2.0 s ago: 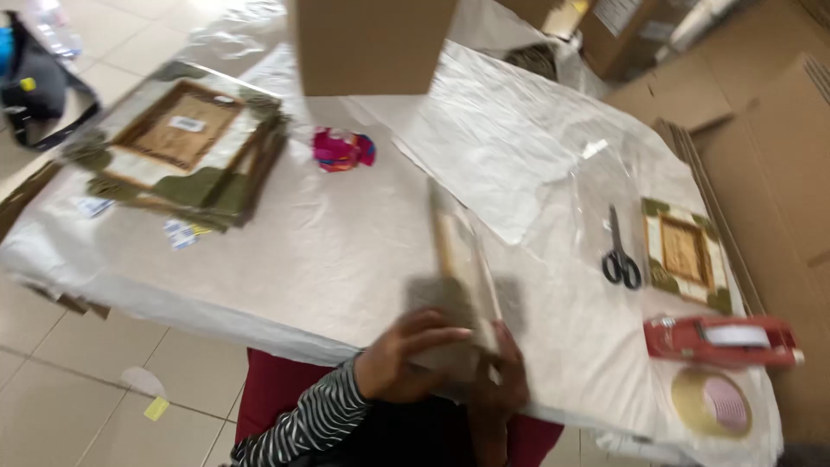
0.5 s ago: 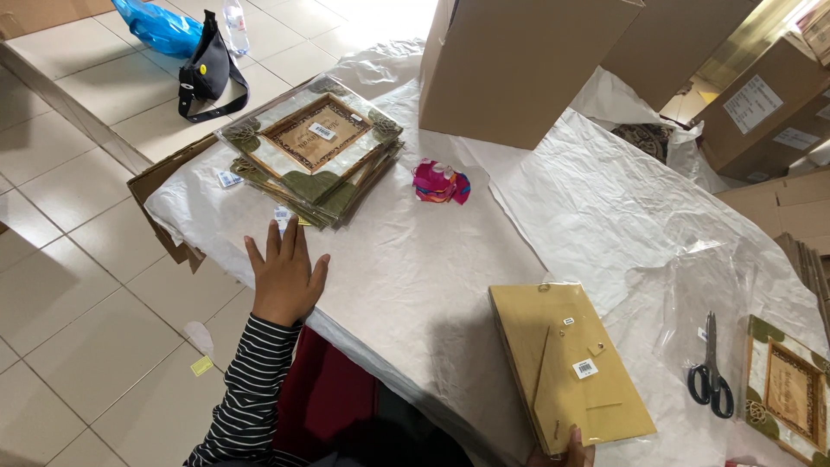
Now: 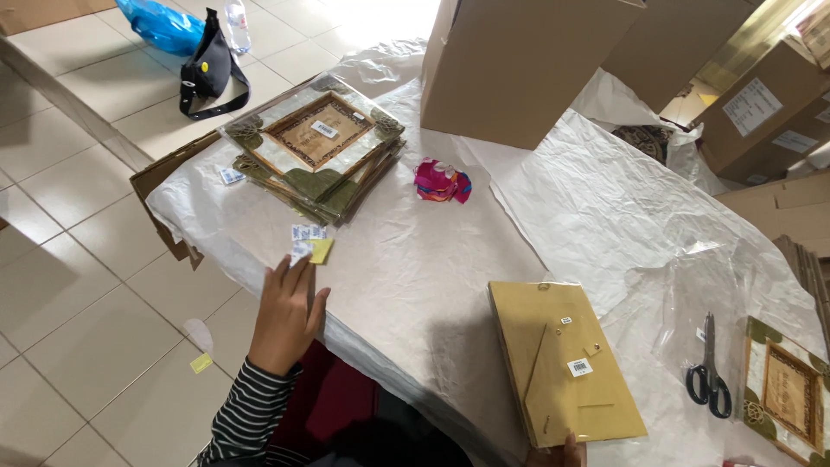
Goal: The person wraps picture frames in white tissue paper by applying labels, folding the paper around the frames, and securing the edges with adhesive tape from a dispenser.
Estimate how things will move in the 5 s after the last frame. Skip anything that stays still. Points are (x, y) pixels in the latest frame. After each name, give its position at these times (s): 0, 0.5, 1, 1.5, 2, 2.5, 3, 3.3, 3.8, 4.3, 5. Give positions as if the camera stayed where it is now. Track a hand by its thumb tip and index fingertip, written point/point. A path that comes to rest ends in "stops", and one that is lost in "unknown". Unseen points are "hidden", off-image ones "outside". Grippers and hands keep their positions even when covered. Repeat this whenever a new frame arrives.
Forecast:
yellow label: (319, 250) (323, 264) (455, 377) (499, 436) outside outside (499, 466) (513, 458) (502, 426) (495, 448) (508, 420)
small white and blue silica gel packet: (300, 250) (308, 264) (448, 388) (481, 439) (539, 460) (507, 457) (514, 456) (526, 447) (515, 422) (538, 405) (538, 405)
left hand: (330, 288)/(313, 262) (314, 285)/(309, 275) (431, 381)/(436, 384) (471, 437)/(472, 429) (480, 435)/(487, 413) (485, 426)/(483, 423) stops

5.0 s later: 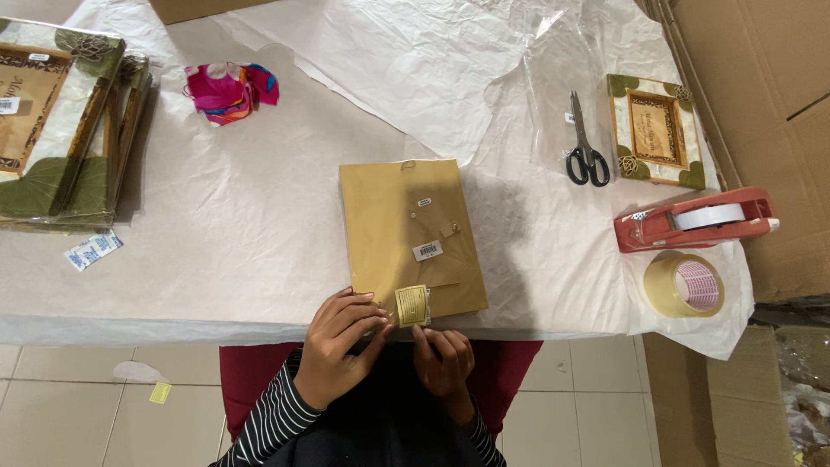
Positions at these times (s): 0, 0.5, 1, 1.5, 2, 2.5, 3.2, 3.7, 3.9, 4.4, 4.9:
large green and white picture frame in clear sleeve: (411, 240) (412, 241) (412, 240) (414, 239) (410, 232) (403, 228) stops
yellow label: (411, 306) (413, 294) (409, 287) (406, 279) stops
left hand: (391, 325)/(385, 325) (392, 327)/(385, 324) (394, 327)/(387, 325) (387, 331)/(390, 317) (371, 319)/(377, 319) (377, 328)/(370, 313) (381, 323)/(371, 311) stops
right hand: (417, 338)/(415, 329) (416, 333)/(418, 316) (395, 332)/(414, 309) (426, 337)/(450, 335) (446, 314)/(453, 300) (677, 256)/(695, 255) (662, 219)/(685, 212) (643, 213)/(672, 215) (669, 219)/(671, 234) (667, 219)/(664, 243) (671, 218)/(664, 242)

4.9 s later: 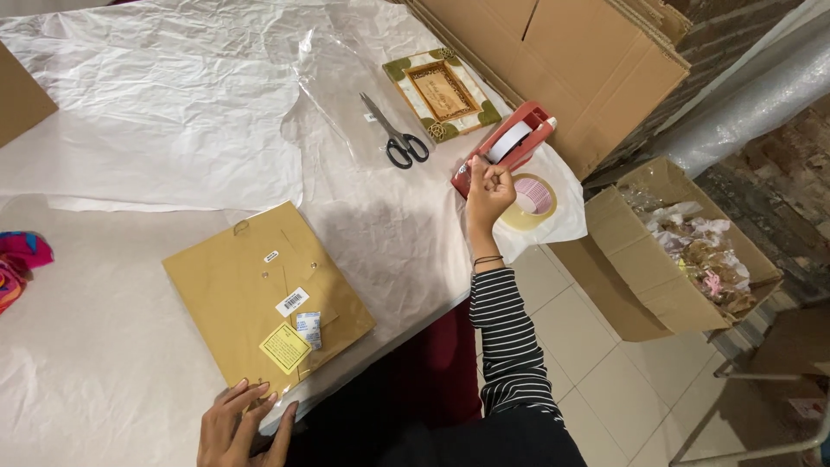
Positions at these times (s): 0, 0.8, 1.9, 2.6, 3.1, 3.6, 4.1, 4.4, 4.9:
large green and white picture frame in clear sleeve: (268, 297) (268, 297) (268, 297) (268, 298) (268, 300) (270, 302) (283, 349) (297, 353) (267, 340)
left hand: (294, 398)/(275, 399) (295, 399)/(273, 399) (292, 401)/(274, 400) (295, 400)/(273, 400) (275, 405)/(272, 402) (279, 404)/(275, 401) (264, 448)/(241, 434) (263, 437)/(244, 431) (199, 395)/(195, 381)
right hand: (478, 159)/(484, 180) (478, 162)/(482, 191) (478, 166)/(477, 192) (478, 178)/(482, 196) (378, 293)/(390, 271) (345, 356)/(355, 325) (362, 352)/(398, 336) (366, 334)/(420, 326) (309, 307)/(342, 259)

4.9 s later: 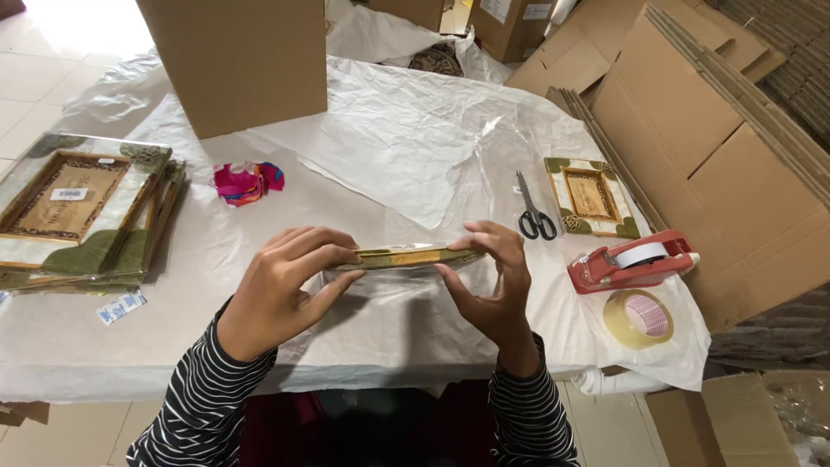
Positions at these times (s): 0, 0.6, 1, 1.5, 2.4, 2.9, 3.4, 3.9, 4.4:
large green and white picture frame in clear sleeve: (405, 263) (405, 252) (405, 250) (402, 245) (398, 247) stops
left hand: (357, 270)/(359, 261) (390, 239)/(387, 246) (392, 234)/(385, 244) (384, 232)/(388, 226) (374, 228)/(398, 224) (386, 240)/(395, 228) (386, 233)/(381, 222) (389, 237)/(380, 230) (389, 231)/(379, 234)
right hand: (434, 263)/(473, 238) (432, 236)/(461, 211) (431, 231)/(462, 205) (427, 223)/(445, 186) (425, 225)/(443, 220) (425, 236)/(449, 204) (403, 236)/(430, 199) (403, 227)/(421, 212) (409, 230)/(421, 215)

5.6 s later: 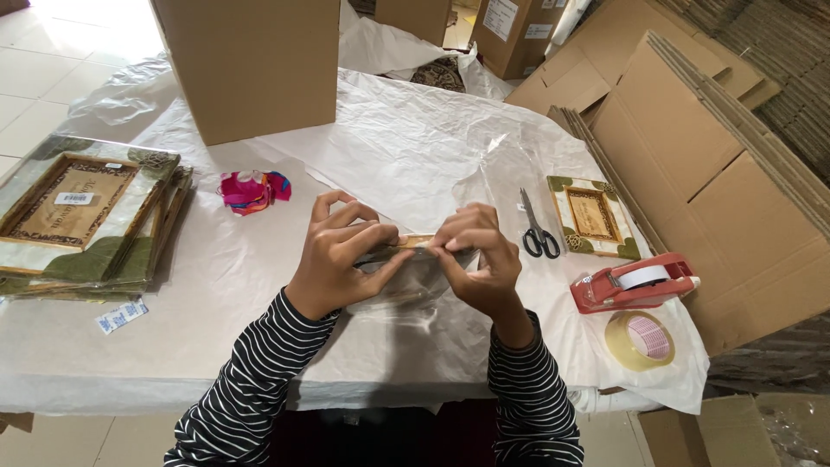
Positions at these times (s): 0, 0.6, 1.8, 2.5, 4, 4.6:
right hand: (426, 244)/(446, 249) (431, 282)/(451, 302) (421, 232)/(451, 188) (411, 237)/(440, 195) (412, 254)/(411, 251) (415, 255)/(418, 251)

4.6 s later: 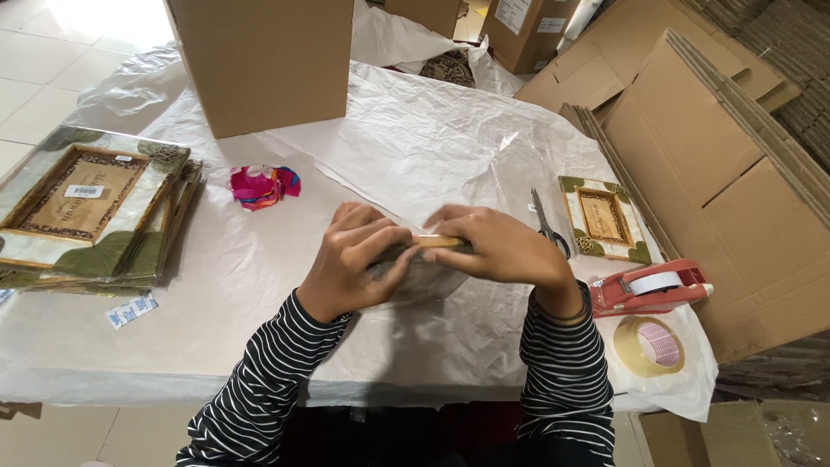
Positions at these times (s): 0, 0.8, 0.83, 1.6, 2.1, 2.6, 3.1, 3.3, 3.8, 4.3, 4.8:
large green and white picture frame in clear sleeve: (415, 262) (407, 253) (406, 251) (369, 220) (147, 176) (70, 196) stops
white tissue paper sheet: (412, 148) (412, 148) (412, 148) (412, 148) (412, 148) (412, 148) (412, 148) (412, 148) (421, 123) (413, 112) (406, 87)
left hand: (413, 248)/(413, 243) (401, 252)/(383, 224) (399, 252)/(382, 228) (350, 214)/(334, 211) (99, 207)/(92, 204) (85, 209)/(79, 236) (260, 222)/(224, 186) (394, 233)/(388, 207) (419, 243)/(414, 220) (405, 227)/(402, 197) (394, 226)/(384, 200)
right hand: (430, 255)/(432, 250) (418, 231)/(451, 220) (417, 228)/(449, 209) (478, 200)/(489, 185) (455, 211)/(468, 199) (450, 215)/(461, 202) (446, 217)/(459, 202) (452, 219)/(464, 205) (453, 226)/(456, 209) (454, 211)/(453, 203) (479, 136)/(478, 135)

